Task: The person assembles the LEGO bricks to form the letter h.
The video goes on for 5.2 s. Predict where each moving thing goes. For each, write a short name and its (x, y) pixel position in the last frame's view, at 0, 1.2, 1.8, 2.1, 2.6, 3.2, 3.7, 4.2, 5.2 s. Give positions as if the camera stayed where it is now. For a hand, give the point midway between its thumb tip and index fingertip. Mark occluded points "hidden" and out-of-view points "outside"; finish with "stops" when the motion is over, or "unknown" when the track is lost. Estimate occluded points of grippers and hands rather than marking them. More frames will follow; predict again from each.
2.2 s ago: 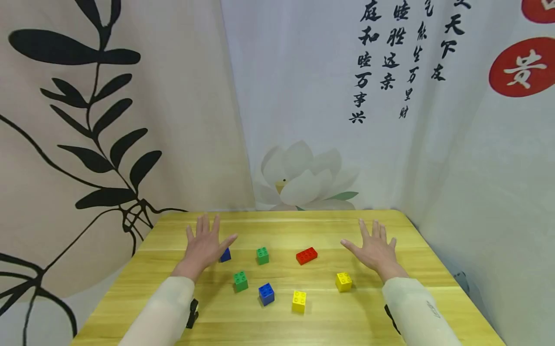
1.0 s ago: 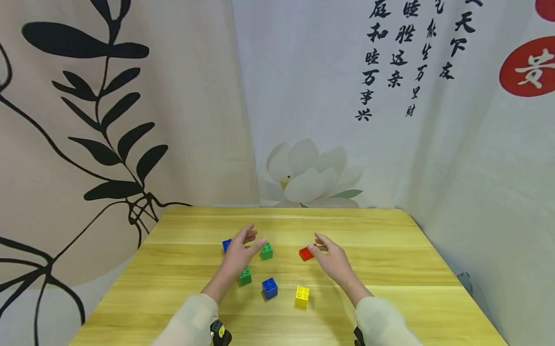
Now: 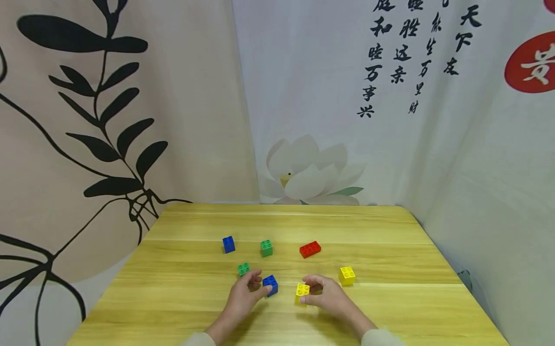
blue square brick: (271, 285) (275, 285) (283, 282) (284, 281) (284, 284) stops
yellow square brick: (303, 293) (303, 288) (303, 276) (298, 271) (286, 271) stops
left hand: (262, 279) (269, 284) (276, 279) stops
right hand: (295, 289) (300, 286) (299, 272) (294, 267) (283, 269) stops

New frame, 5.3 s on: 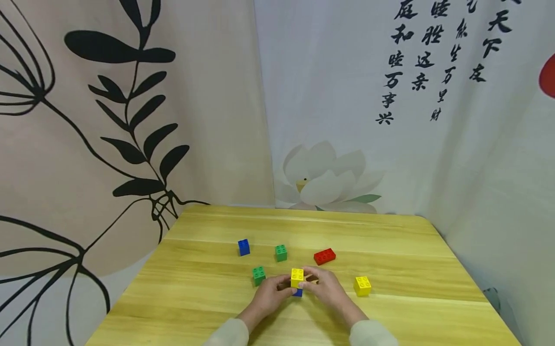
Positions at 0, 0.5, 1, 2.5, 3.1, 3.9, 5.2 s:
yellow square brick: (362, 285) (362, 285) (362, 285) (362, 285) (363, 286) (364, 285) (336, 279)
left hand: (292, 283) (289, 282) (284, 283) (246, 255) (249, 267) (253, 272) (253, 273)
right hand: (294, 276) (292, 276) (298, 286) (361, 260) (363, 281) (360, 285) (335, 276)

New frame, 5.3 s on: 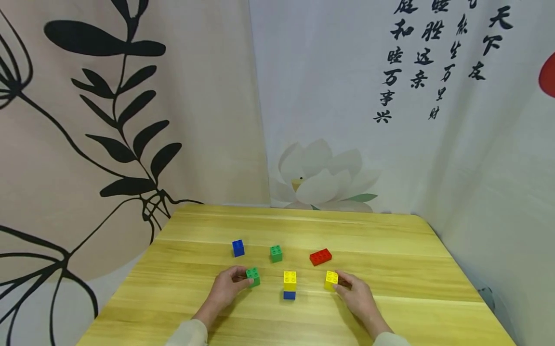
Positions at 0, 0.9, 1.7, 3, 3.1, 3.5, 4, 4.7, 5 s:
green square brick: (253, 277) (257, 252) (304, 235) (332, 269) (330, 268) (331, 272) stops
left hand: (247, 275) (250, 250) (297, 233) (325, 265) (323, 266) (324, 270) (325, 269) (318, 259) (308, 253)

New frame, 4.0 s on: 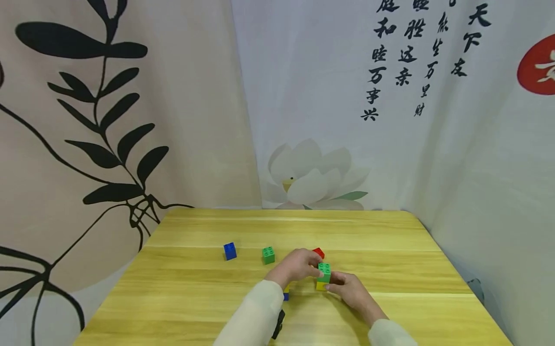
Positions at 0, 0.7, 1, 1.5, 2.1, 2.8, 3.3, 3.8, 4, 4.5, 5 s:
yellow square brick: (287, 289) (287, 289) (287, 289) (287, 289) (287, 289) (287, 289) (283, 284) (282, 282) (282, 283) (283, 281) (287, 277)
left hand: (316, 268) (310, 258) (300, 253) (287, 247) (268, 251) (272, 278) (276, 285) (276, 286) (276, 286) (277, 284) (281, 280)
right hand: (319, 280) (321, 283) (325, 281) (329, 279) (334, 270) (329, 255) (318, 252) (312, 253) (312, 254) (316, 254) (322, 250)

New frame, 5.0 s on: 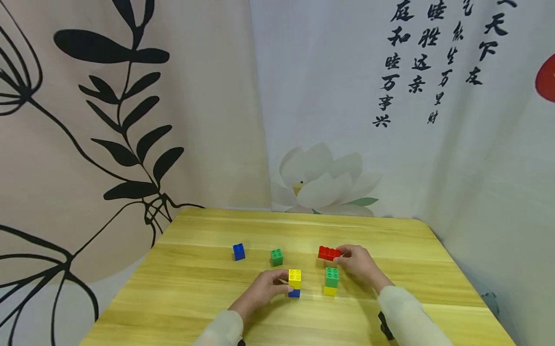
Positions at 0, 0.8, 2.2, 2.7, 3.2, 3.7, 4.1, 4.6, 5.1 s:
blue square brick: (294, 293) (302, 289) (311, 288) stops
yellow square brick: (295, 279) (303, 274) (312, 276) stops
long red brick: (330, 254) (327, 248) (322, 263) (322, 264) stops
left hand: (289, 282) (296, 277) (307, 277) (304, 269) (307, 263) stops
right hand: (330, 254) (327, 249) (322, 264) stops

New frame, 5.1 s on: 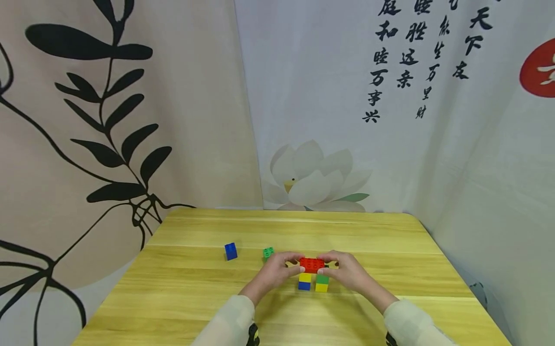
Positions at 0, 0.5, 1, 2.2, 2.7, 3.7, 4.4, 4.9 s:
blue square brick: (304, 285) (304, 285) (304, 286) (277, 285) stops
yellow square brick: (305, 277) (305, 277) (304, 277) (277, 277) stops
green square brick: (323, 279) (322, 279) (323, 279) (295, 277) stops
yellow square brick: (322, 287) (322, 287) (322, 288) (294, 286) stops
long red brick: (312, 265) (312, 265) (312, 266) (284, 264) stops
left hand: (300, 262) (300, 262) (299, 263) (272, 262) (271, 262) (265, 266) (228, 248) (215, 245)
right hand: (311, 264) (310, 265) (312, 265) (285, 264) (285, 263) (290, 266) stops

